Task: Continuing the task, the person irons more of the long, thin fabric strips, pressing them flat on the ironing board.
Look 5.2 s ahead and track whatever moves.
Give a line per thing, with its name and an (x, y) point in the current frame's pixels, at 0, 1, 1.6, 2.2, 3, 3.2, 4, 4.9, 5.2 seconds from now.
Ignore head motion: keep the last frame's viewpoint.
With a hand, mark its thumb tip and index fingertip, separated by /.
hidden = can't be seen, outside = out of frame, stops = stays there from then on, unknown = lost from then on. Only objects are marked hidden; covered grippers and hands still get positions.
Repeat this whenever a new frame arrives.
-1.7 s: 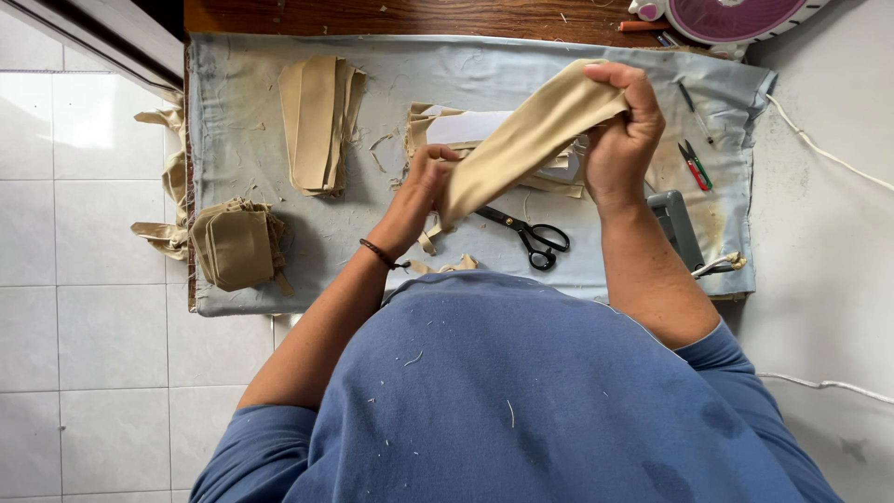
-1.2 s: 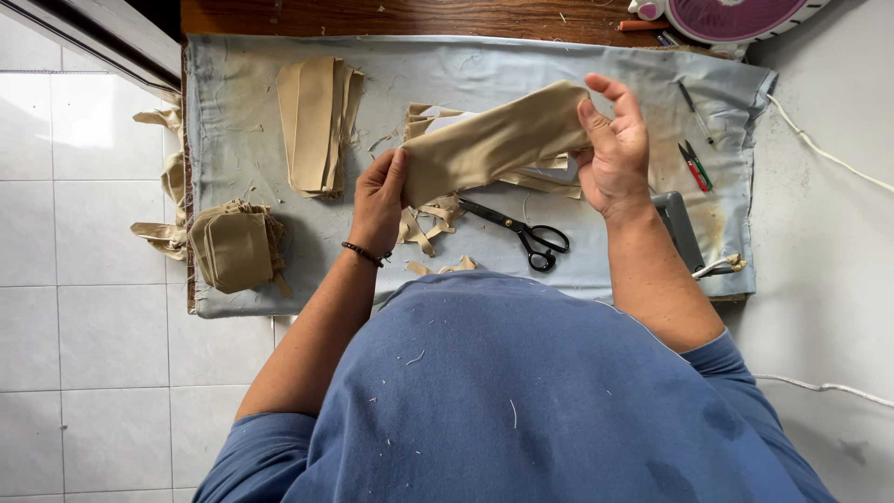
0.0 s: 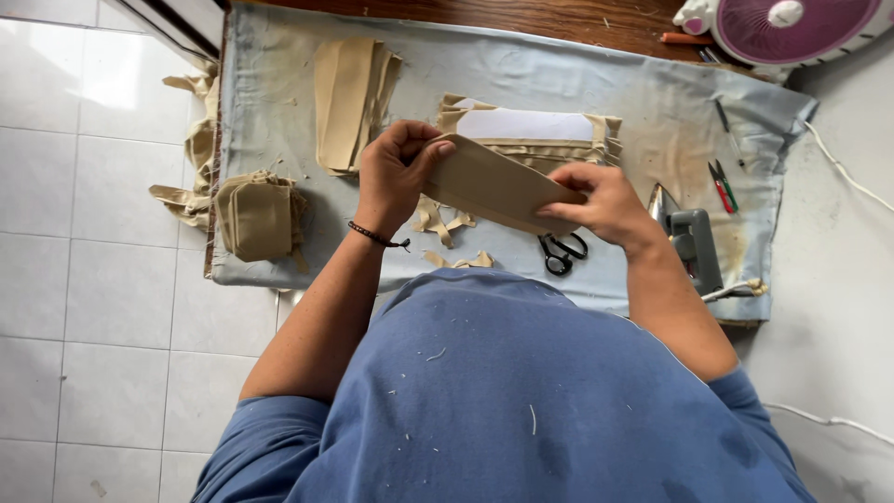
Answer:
long beige fabric strip: (500, 186) (490, 175) (483, 179) (482, 175) (380, 109) (352, 95) (362, 111) stops
left hand: (449, 143)/(438, 134) (407, 157)/(404, 155) (398, 160)/(391, 154) (393, 161)/(390, 160) (318, 180)/(319, 181) (323, 151)/(323, 155) (333, 172)/(334, 174) stops
right hand: (541, 213)/(543, 182) (583, 157)/(582, 168) (567, 178)/(584, 164) (567, 159)/(578, 163) (406, 37)/outside (404, 78)/(393, 55) (369, 179)/(360, 170) (361, 165)/(353, 163) (360, 170)/(350, 171)

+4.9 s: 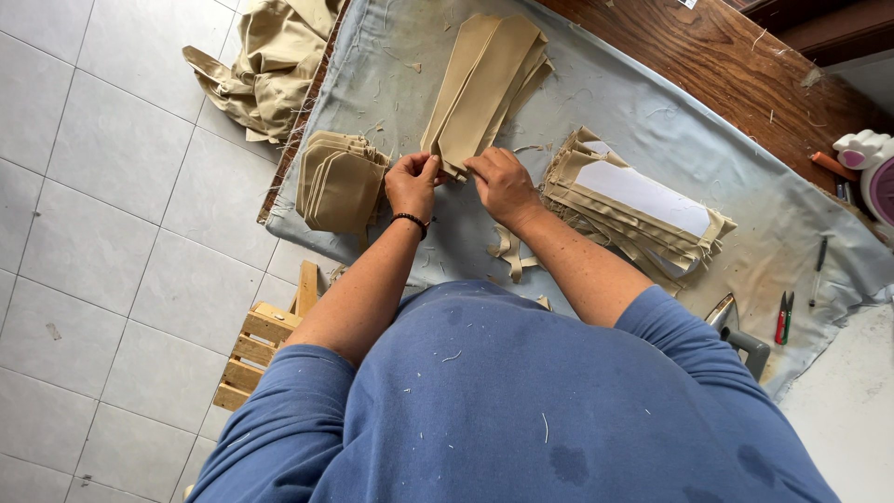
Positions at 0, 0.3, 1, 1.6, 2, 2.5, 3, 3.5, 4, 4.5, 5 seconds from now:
beige fabric strip with white interfacing: (643, 198) (643, 198) (643, 198) (643, 198) (683, 227) (668, 284) (656, 297) (656, 298) (650, 301) (634, 320) (610, 332)
large black tailor's scissors: (607, 290) (607, 290) (607, 290) (611, 302) (645, 345) (696, 355) (691, 366) (688, 374) (686, 376) (673, 377) (664, 382)
left hand: (436, 157)/(434, 153) (433, 157)/(433, 157) (533, 192)/(547, 188) (697, 226)/(723, 207) (710, 239)/(723, 222) (724, 300)/(715, 288) (717, 323)/(705, 309) (718, 322)/(702, 309) (713, 329)/(700, 317) (699, 352)/(688, 339) (668, 365)/(662, 353)
right hand: (474, 171)/(467, 166) (470, 176)/(460, 173) (683, 251)/(688, 249) (608, 346)/(630, 330) (624, 382)/(639, 373) (672, 413)/(674, 394) (673, 416)/(681, 413) (668, 420)/(680, 427) (666, 420)/(676, 430) (653, 420)/(660, 429) (649, 442)/(665, 434)

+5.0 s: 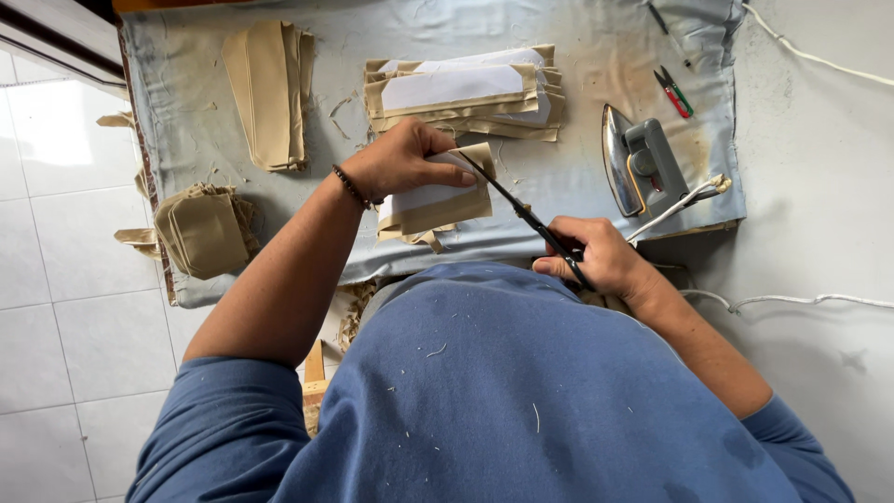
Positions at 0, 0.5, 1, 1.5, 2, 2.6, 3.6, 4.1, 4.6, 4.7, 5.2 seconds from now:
beige fabric strip with white interfacing: (436, 197) (434, 200) (425, 197) (448, 199) (498, 144) (444, 130) (427, 140) (428, 141) (427, 142) stops
large black tailor's scissors: (522, 210) (529, 200) (523, 198) (542, 105) (676, 73) (533, 148) (503, 167) stops
left hand: (467, 181)/(460, 177) (470, 191)/(466, 182) (461, 186)/(459, 178) (494, 178)/(493, 170) (407, 168)/(407, 147) (395, 77)/(377, 80) (434, 95)/(418, 100) (436, 95)/(422, 100) (437, 95)/(421, 101) (439, 95)/(423, 100) (446, 106)/(429, 111)
right hand: (534, 266)/(553, 253) (546, 250)/(570, 242) (539, 246)/(567, 240) (492, 186)/(513, 177) (592, 134)/(622, 136) (526, 205)/(553, 197) (507, 219)/(533, 220) (506, 220)/(530, 223) (503, 219)/(527, 229) (502, 218)/(527, 226) (506, 224)/(530, 232)

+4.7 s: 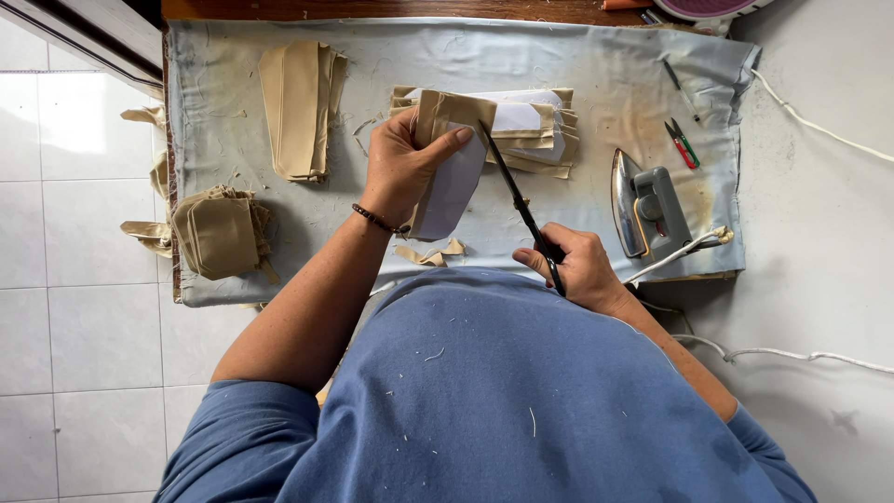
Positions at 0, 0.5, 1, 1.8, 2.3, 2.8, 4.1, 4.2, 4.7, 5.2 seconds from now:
beige fabric strip with white interfacing: (451, 170) (453, 177) (450, 200) (449, 192) (450, 201) (448, 210) (457, 191) (454, 190) stops
large black tailor's scissors: (520, 204) (523, 207) (538, 208) (536, 205) (525, 209) (520, 213) (531, 201) (529, 201) stops
left hand: (470, 130)/(454, 132) (476, 140)/(459, 143) (484, 178)/(470, 172) (468, 159)/(460, 163) (474, 172)/(470, 173) (473, 180)/(470, 181) (459, 134)/(460, 126) (456, 132)/(457, 124) (454, 137)/(453, 128) (448, 139)/(448, 131)
right hand: (516, 248)/(540, 258) (520, 255)/(542, 264) (545, 262)/(569, 252) (542, 255)/(571, 256) (526, 262)/(556, 258) (524, 257)/(552, 262) (524, 254)/(550, 254) (521, 257)/(549, 253) (525, 253)/(554, 252) (520, 254)/(554, 261)

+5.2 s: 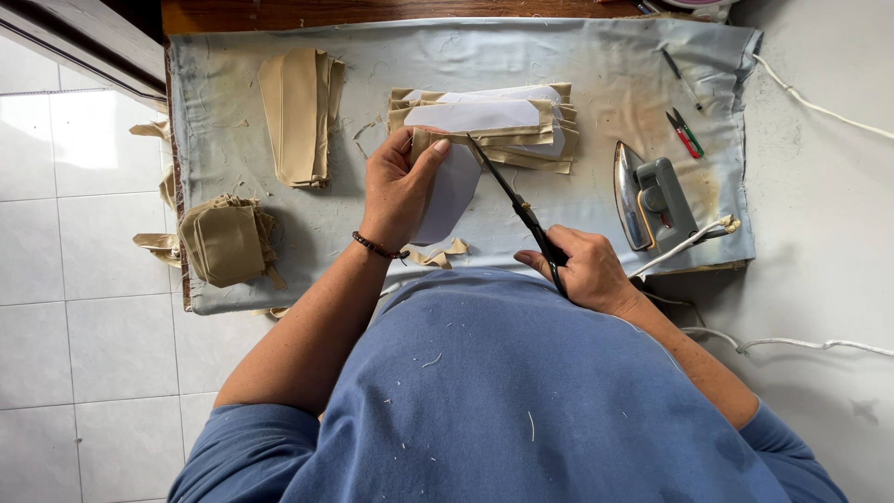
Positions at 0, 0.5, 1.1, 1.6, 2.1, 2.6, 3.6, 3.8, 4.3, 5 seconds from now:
beige fabric strip with white interfacing: (448, 186) (437, 183) (446, 170) (429, 176) (420, 186) (414, 182) (430, 230) (430, 224) (430, 206) (429, 189)
large black tailor's scissors: (521, 208) (518, 218) (477, 228) stops
left hand: (442, 142)/(441, 134) (428, 138)/(428, 130) (443, 152)/(432, 153) (407, 152)/(412, 141) (419, 155)/(413, 126) (398, 148)/(414, 128) (433, 171)/(430, 183) (424, 143)/(431, 173) (407, 133)/(405, 119) (422, 162)/(420, 164)
right hand: (519, 254)/(553, 260) (520, 254)/(547, 244) (473, 149)/(491, 126) (434, 171)/(448, 124) (443, 145)/(438, 130) (397, 214)/(428, 154) (448, 178)/(453, 151) (444, 167)/(443, 150) (465, 164)/(477, 123) (434, 163)/(474, 120)

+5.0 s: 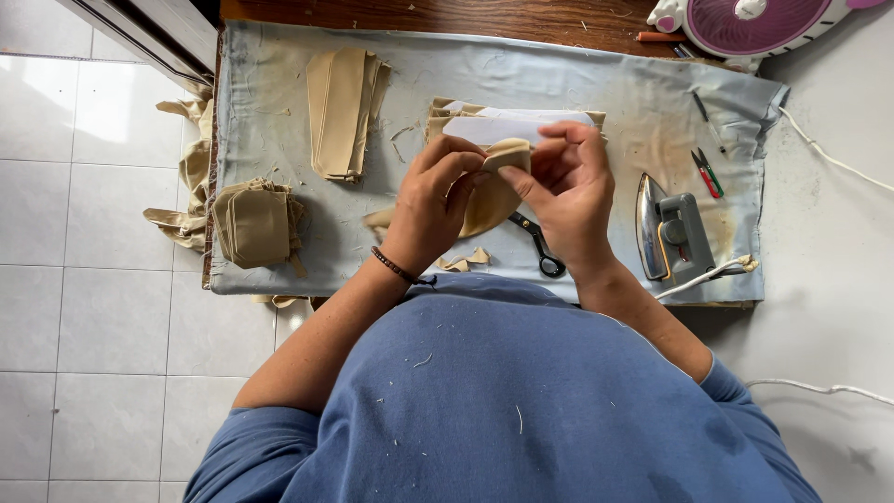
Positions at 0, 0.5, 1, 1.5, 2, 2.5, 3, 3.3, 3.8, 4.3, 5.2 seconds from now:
beige fabric strip with white interfacing: (487, 193) (541, 206) (461, 207) (479, 195) (481, 195) (501, 214) (486, 139) (412, 158) (420, 162) (438, 142) (429, 168)
left hand: (485, 167)/(483, 168) (481, 246)/(490, 235) (456, 180)/(450, 194) (460, 183)/(458, 127) (465, 191)/(463, 130) (501, 235)/(489, 163) (430, 158)/(423, 136) (413, 167)/(402, 122) (400, 147)/(405, 142) (426, 170)/(421, 157) (426, 148)/(426, 143)
right hand: (496, 168)/(540, 133) (587, 123)/(594, 125) (530, 149)/(511, 144) (493, 174)/(497, 171) (495, 179)/(503, 176) (515, 208)/(521, 203) (457, 183)/(462, 188) (427, 163)/(443, 163) (433, 142)/(445, 144) (438, 130)/(451, 123) (446, 141)/(435, 118)

